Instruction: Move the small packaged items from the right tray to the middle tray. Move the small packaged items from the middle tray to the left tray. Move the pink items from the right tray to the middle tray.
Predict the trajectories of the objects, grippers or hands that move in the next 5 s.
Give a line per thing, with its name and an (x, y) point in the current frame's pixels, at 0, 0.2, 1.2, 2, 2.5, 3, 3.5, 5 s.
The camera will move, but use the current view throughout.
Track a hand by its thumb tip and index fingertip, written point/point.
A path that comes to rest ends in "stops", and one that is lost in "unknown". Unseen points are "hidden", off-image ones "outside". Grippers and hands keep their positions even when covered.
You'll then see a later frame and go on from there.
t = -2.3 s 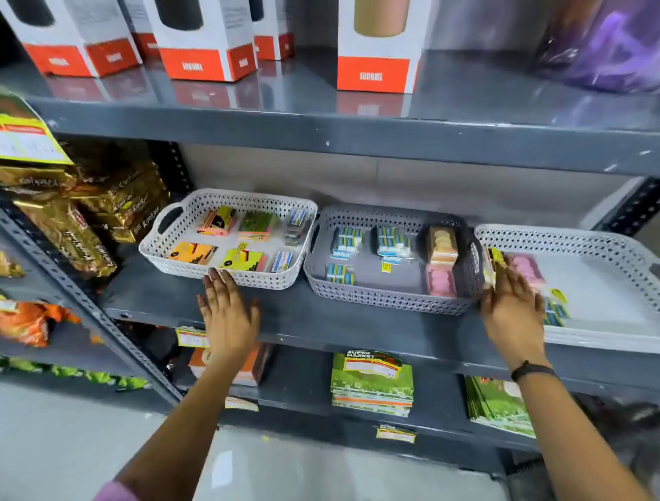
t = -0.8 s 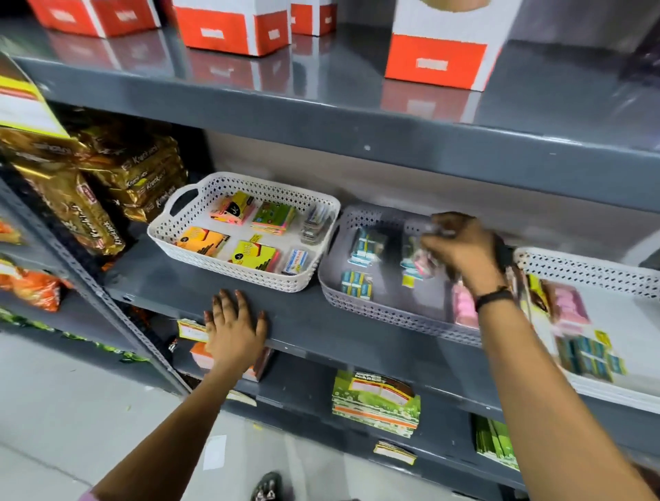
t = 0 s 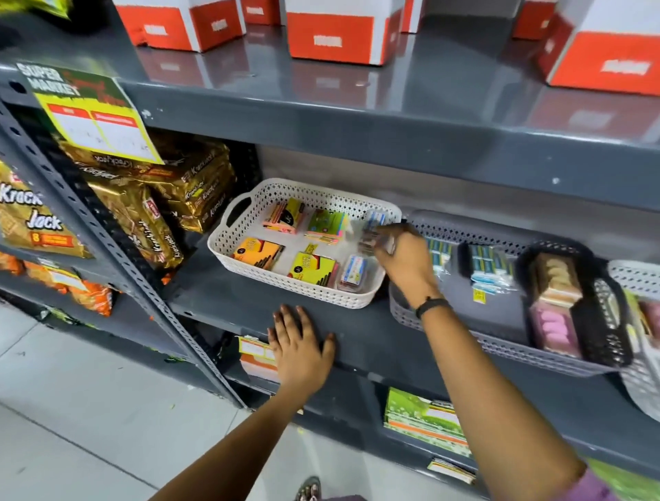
yellow and black sticky note pack: (637, 314) (637, 314) (616, 317) (644, 319) (469, 263) (305, 265) (314, 266) (314, 266)
left hand: (329, 332)/(298, 304) (332, 333)/(298, 305) (326, 331)/(298, 303) (325, 331)/(298, 305) (329, 331)/(300, 303) (332, 336)/(301, 304) (330, 336)/(301, 305) (489, 394)/(442, 348)
right hand: (378, 241)/(377, 231) (499, 255)/(497, 244) (609, 340)/(601, 311) outside/(645, 313) (521, 286)/(477, 251) (310, 266)/(305, 264) (406, 269)/(388, 257) outside

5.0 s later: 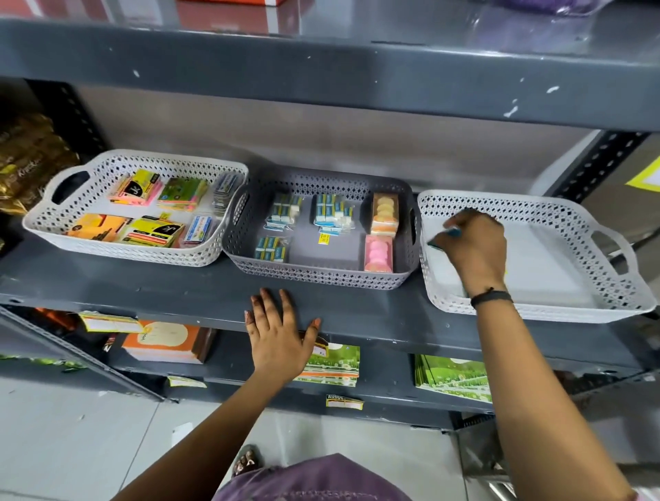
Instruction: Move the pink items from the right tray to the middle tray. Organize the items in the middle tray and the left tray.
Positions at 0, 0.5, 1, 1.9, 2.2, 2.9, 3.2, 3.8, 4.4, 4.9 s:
blue striped eraser packet: (445, 237) (324, 255) (330, 252) stops
blue striped eraser packet: hidden (478, 283) (471, 285) (334, 211) stops
clear box of pink rounds: (481, 238) (481, 238) (481, 238) (481, 238) (475, 232) (457, 218) (395, 240) (387, 251) (381, 254) (381, 251)
left hand: (316, 317)/(280, 287) (316, 317)/(280, 285) (319, 317)/(281, 287) (317, 317)/(280, 286) (317, 317)/(281, 286) (318, 318)/(281, 286) (318, 320)/(281, 286) (321, 283)/(321, 265) (381, 224)/(390, 236) (327, 200)/(318, 224)
right hand: (440, 236)/(446, 223) (337, 256)/(322, 249) (458, 277)/(484, 272) (327, 223)/(343, 218) (455, 213)/(469, 212) (455, 228)/(472, 236) (391, 252)/(410, 254) (401, 239)/(395, 235) (382, 234)/(377, 232) (354, 208)/(348, 211)

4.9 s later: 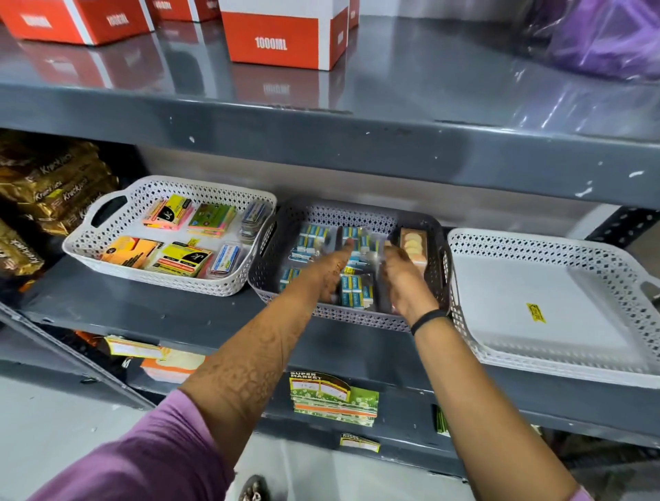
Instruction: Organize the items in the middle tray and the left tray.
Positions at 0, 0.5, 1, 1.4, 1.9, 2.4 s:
left hand: (356, 238)/(344, 259) (361, 240)/(337, 254) (177, 209)/(195, 228) (219, 218)/(238, 244) (186, 203)/(199, 205) (162, 205)/(177, 238)
right hand: (383, 247)/(376, 248) (374, 252)/(366, 262) (268, 215)/(254, 215) (224, 213)/(232, 227) (234, 214)/(226, 217) (196, 211)/(184, 226)

